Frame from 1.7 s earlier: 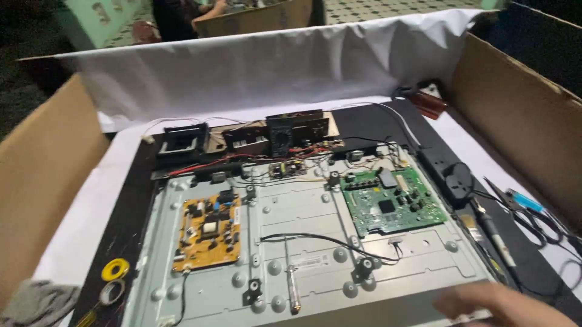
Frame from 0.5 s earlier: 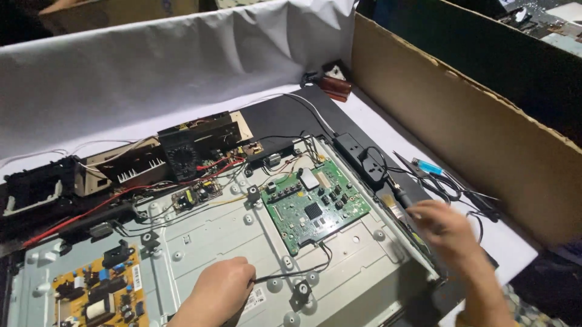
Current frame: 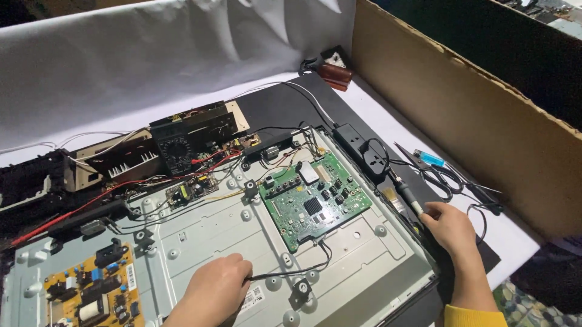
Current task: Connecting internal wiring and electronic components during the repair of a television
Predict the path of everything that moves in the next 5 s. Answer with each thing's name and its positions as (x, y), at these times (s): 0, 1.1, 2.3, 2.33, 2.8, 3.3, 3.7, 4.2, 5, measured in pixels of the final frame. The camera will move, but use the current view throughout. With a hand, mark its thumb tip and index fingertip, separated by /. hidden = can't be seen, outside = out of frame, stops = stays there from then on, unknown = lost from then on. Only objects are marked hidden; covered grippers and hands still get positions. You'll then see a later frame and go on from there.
clear-handled tester screwdriver: outside outside outside outside outside outside outside outside (329, 320)
left hand: (246, 280)/(240, 286) (223, 281)/(232, 288) (269, 255)/(269, 226) (271, 252)/(271, 223) (270, 244)/(283, 222) (267, 247)/(283, 223) (276, 249)/(284, 220) (226, 267)/(248, 256) outside/(306, 326)
right hand: (421, 214)/(425, 207) (355, 248)/(347, 241) (395, 178)/(388, 169) (398, 179)/(391, 168) (436, 203)/(427, 190) (470, 199)/(467, 187) (426, 219)/(423, 217) (417, 213)/(408, 199) outside/(334, 316)

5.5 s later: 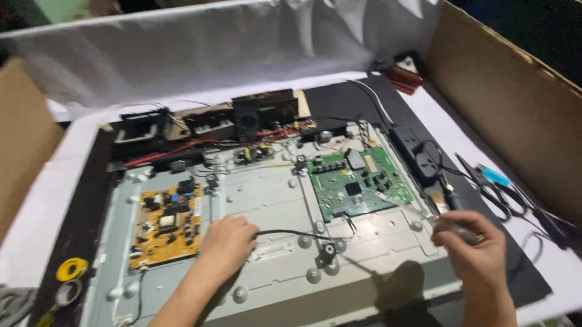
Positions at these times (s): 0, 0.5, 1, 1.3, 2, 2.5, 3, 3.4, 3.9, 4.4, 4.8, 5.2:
clear-handled tester screwdriver: (440, 223) (493, 206) (349, 138) (357, 139) (339, 151) (318, 141) (340, 125) (371, 115) (373, 115) (360, 121) stops
left hand: (255, 241)/(251, 238) (306, 203)/(309, 206) (311, 163)/(312, 160) (297, 146)/(292, 142) (302, 168)/(302, 152) (299, 168)/(307, 149) (314, 153)/(317, 151) (309, 137)/(304, 138) (311, 142)/(307, 141) (289, 147)/(290, 144) (277, 164)/(272, 134) (274, 158)/(272, 143)
right hand: (436, 237)/(442, 219) (504, 207)/(501, 196) (352, 126)/(352, 123) (357, 131)/(356, 127) (332, 150)/(335, 137) (311, 142)/(313, 137) (331, 124)/(331, 117) (363, 116)/(364, 109) (365, 113)/(365, 107) (352, 122)/(353, 117) (353, 123)/(353, 119) (358, 121)/(356, 115)

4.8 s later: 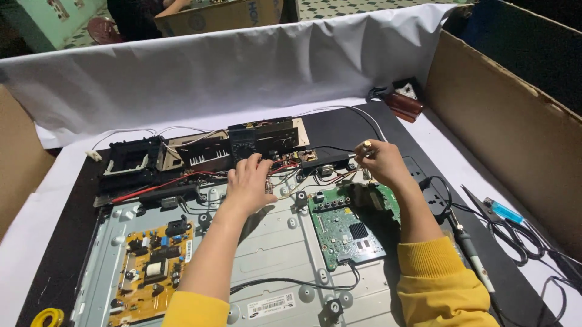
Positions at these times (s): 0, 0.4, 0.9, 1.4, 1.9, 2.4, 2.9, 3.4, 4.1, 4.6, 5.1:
clear-handled tester screwdriver: (363, 154) (366, 154) (372, 148) (322, 173) (319, 173) (320, 173) (315, 169) (306, 168) (310, 171) (312, 170) (318, 170)
left hand: (275, 201)/(270, 168) (271, 191)/(270, 177) (300, 179)/(303, 169) (301, 204)/(311, 179) (305, 194)/(314, 189) (315, 188)/(317, 185) (319, 192)/(313, 190) (323, 185)/(311, 188) (318, 190)/(312, 188) (320, 189)/(314, 186) (323, 187)/(320, 188)
right hand: (355, 159)/(355, 154) (360, 157)/(359, 150) (356, 146)/(358, 140) (320, 177)/(314, 162) (319, 177)/(314, 162) (319, 179)/(315, 164) (312, 173)/(314, 164) (307, 172)/(310, 157) (312, 171)/(309, 160) (310, 171)/(310, 152) (313, 174)/(313, 151)

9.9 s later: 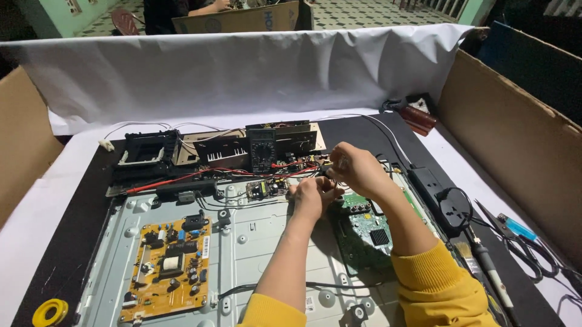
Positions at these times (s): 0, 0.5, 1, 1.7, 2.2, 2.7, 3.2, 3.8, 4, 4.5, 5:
right hand: (332, 172)/(330, 157) (333, 167)/(335, 155) (337, 168)/(334, 150) (341, 171)/(337, 153) (339, 169)/(339, 152) (341, 166)/(335, 148) (331, 169)/(334, 152) (328, 162)/(337, 155) (325, 164)/(335, 152) (333, 160)/(329, 150) (336, 165)/(329, 149)

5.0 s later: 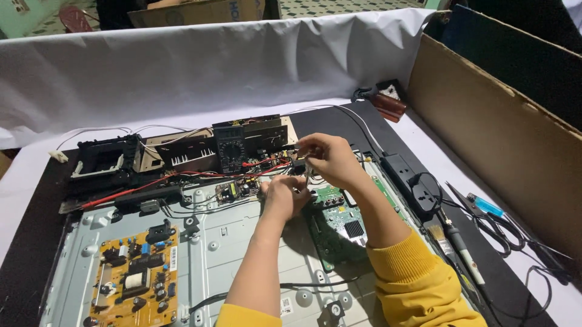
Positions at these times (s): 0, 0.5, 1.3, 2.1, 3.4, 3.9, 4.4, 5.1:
clear-handled tester screwdriver: (308, 167) (309, 167) (314, 163) (401, 135) (385, 152) stops
left hand: (309, 186)/(305, 189) (307, 188)/(307, 186) (310, 191)/(307, 184) (301, 193)/(298, 188) stops
right hand: (306, 160)/(297, 144) (305, 157)/(294, 143) (313, 154)/(308, 132) (395, 124)/(395, 106) (385, 139)/(388, 131) (384, 138)/(386, 133) (381, 145)/(383, 136) (379, 154)/(376, 143)

